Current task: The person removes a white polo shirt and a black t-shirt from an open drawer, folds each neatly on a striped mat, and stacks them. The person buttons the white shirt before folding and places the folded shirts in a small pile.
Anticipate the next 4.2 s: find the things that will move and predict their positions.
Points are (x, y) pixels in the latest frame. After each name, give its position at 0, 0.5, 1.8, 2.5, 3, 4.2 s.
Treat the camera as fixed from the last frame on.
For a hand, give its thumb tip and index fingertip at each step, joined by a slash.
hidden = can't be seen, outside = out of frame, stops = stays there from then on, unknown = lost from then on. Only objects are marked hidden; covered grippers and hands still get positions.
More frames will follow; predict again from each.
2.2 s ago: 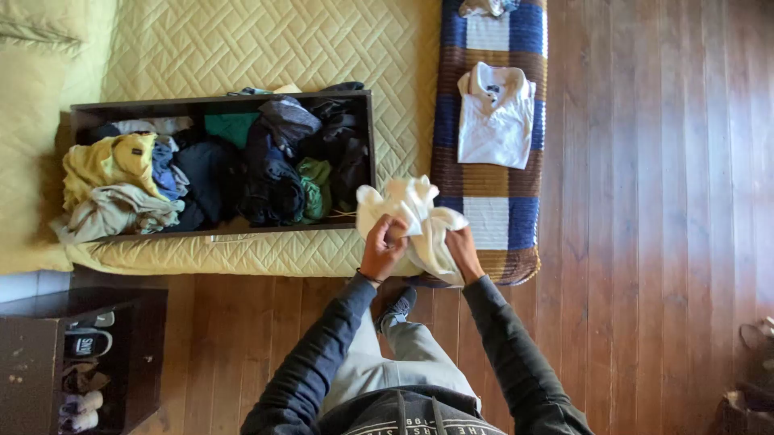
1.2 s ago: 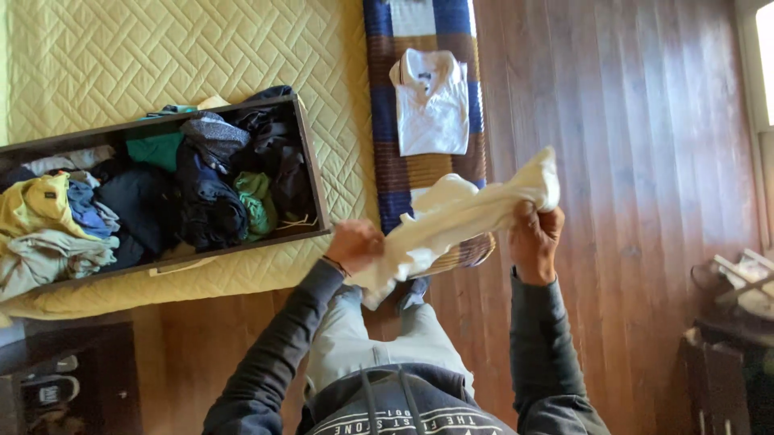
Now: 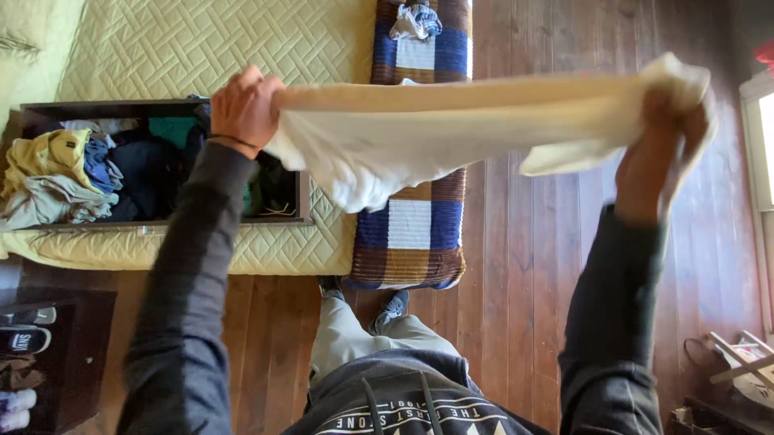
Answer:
cream band-collar shirt: (447, 127) (354, 199) (415, 241) (397, 192) (393, 162) (405, 185)
left hand: (277, 89)/(272, 91) (339, 111)/(334, 114) (338, 236)/(338, 223) (317, 160)/(316, 160) (357, 138)/(348, 120) (350, 264)/(343, 266)
right hand: (658, 109)/(653, 111) (365, 322)/(363, 312) (488, 259)/(482, 253) (491, 174)/(495, 167) (431, 140)/(438, 126) (461, 239)/(468, 245)

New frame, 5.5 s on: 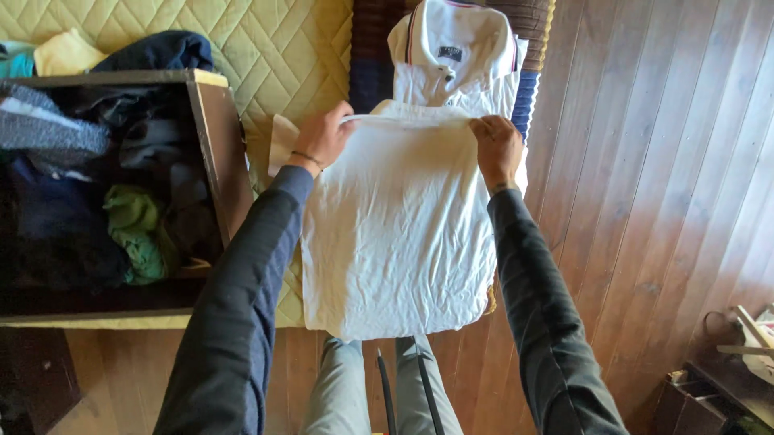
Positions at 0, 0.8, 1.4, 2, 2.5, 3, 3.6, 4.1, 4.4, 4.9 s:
cream band-collar shirt: (399, 220) (406, 218) (397, 227) (413, 227) (412, 222) (427, 222) (412, 225) (401, 258) (415, 258) (425, 256)
left hand: (357, 126)/(353, 120) (356, 217)/(344, 191) (328, 327)/(307, 317) (335, 362)/(329, 363) (340, 370)/(333, 366) (335, 367)/(326, 360) (339, 381)/(331, 381) (389, 397)/(384, 396) (403, 386)/(398, 388) (384, 344)/(365, 335)
right hand: (472, 123)/(474, 126) (520, 172)/(541, 165) (428, 187)/(415, 187) (286, 183)/(287, 182) (272, 157)/(280, 150) (275, 160)/(273, 132) (288, 195)/(289, 184) (420, 188)/(404, 174) (426, 187)/(429, 166) (415, 162)/(417, 141)

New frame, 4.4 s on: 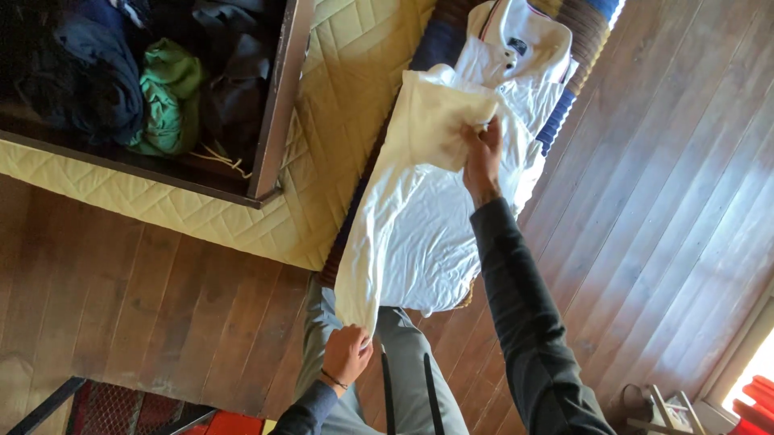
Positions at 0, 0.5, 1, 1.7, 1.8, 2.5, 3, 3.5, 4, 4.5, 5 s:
cream band-collar shirt: (429, 199) (438, 201) (436, 200) (446, 185) (443, 186) (430, 183) (452, 189) (424, 190) (428, 179) (431, 182) (501, 93)
left hand: (369, 340)/(365, 338) (362, 293)/(347, 276) (352, 288)/(351, 283) (366, 331)/(366, 329) (408, 339)/(407, 334) (436, 303)/(430, 307) (417, 340)/(417, 332) (358, 323)/(347, 308) (390, 160)/(377, 139) (415, 89)/(407, 87) outside
right hand: (466, 130)/(475, 111) (464, 101)/(476, 78) (436, 65)/(441, 64) (493, 144)/(505, 126) (525, 161)/(542, 140) (538, 176)/(545, 172) (587, 162)/(580, 167) (468, 122)/(465, 107) (474, 144)/(507, 136) (516, 117)/(526, 119) (592, 64)/(612, 62)

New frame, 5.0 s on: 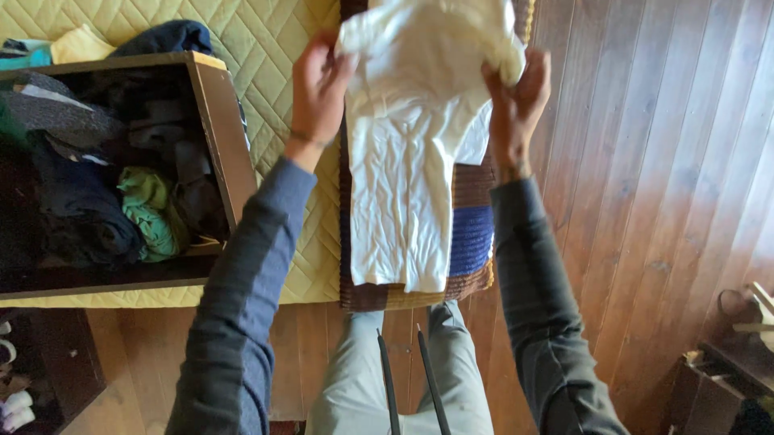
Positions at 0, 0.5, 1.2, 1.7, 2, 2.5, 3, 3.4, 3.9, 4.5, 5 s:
cream band-collar shirt: (409, 139) (406, 220) (403, 230) (401, 229) (400, 226) (428, 224) (440, 293) (433, 204) (416, 223) (415, 237) (413, 235)
white polo shirt with striped collar: (475, 139) (475, 139) (475, 139) (475, 139) (475, 139) (475, 139) (475, 139) (475, 139) (475, 139) (475, 139) (471, 50)
left hand: (354, 66)/(356, 51) (359, 268)/(357, 269) (379, 255)/(387, 247) (384, 192)/(382, 163) (355, 180)/(351, 149) (400, 251)/(402, 243) (397, 270)/(400, 265) (397, 285)/(402, 284) (394, 258)/(399, 248) (366, 180)/(367, 175) (402, 56)/(410, 22)
right hand: (488, 71)/(506, 62) (445, 264)/(447, 265) (430, 257)/(429, 240) (421, 195)/(443, 169) (453, 222)/(473, 202) (409, 211)/(407, 221) (470, 306)/(459, 289) (491, 276)/(482, 266) (444, 260)/(447, 238) (468, 177)/(469, 176) (484, 58)/(480, 66)

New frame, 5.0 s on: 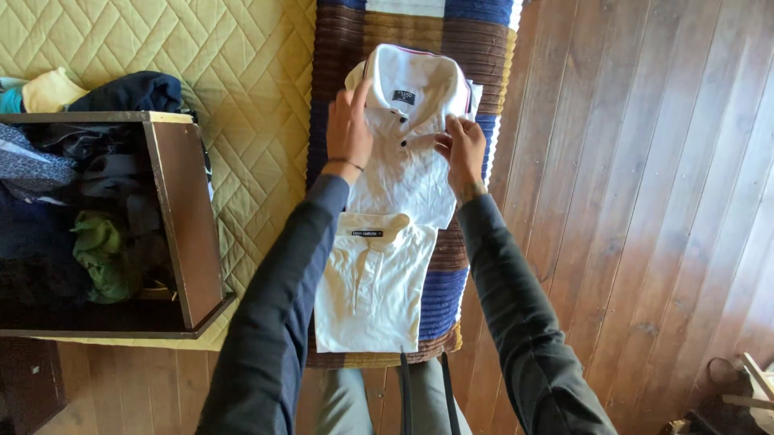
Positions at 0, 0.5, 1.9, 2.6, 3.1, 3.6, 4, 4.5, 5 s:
white polo shirt with striped collar: (405, 143) (409, 135) (414, 130) stops
left hand: (363, 112)/(370, 81) (400, 77)/(393, 76) (414, 95)/(415, 92) (414, 94)/(416, 90) (415, 93)/(419, 88) (415, 91)/(416, 91) (419, 90)/(422, 90) (415, 55)/(419, 54) (384, 31)/(387, 37)
right hand: (452, 119)/(450, 122) (429, 103)/(430, 97) (422, 106)/(420, 103) (412, 100)/(420, 109) (417, 102)/(420, 96) (425, 104)/(429, 98) (415, 109)/(419, 99) (466, 63)/(464, 50) (463, 41)/(461, 42)

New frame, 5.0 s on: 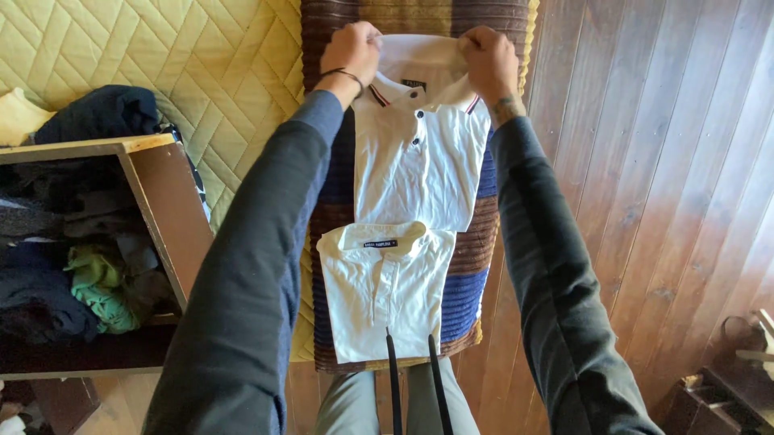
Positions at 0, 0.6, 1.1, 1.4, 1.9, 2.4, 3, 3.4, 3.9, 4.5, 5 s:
white polo shirt with striped collar: (418, 139) (415, 138) (408, 140) stops
left hand: (373, 36)/(376, 40) (405, 93)/(411, 89) (417, 92)/(415, 95) (414, 95)/(414, 98) (413, 96)/(415, 93) (409, 96)/(416, 92) (423, 99)/(414, 97) (411, 91)/(411, 93) (408, 92)/(410, 86) (411, 93)/(403, 80) (413, 91)/(401, 76)
right hand: (464, 40)/(462, 39) (433, 125)/(441, 112) (423, 111)/(429, 102) (419, 111)/(429, 97) (412, 114)/(419, 108) (409, 116)/(418, 115) (407, 117)/(420, 105) (408, 119)/(418, 110) (411, 113)/(418, 118) (409, 116)/(419, 121) (415, 118)/(418, 118)

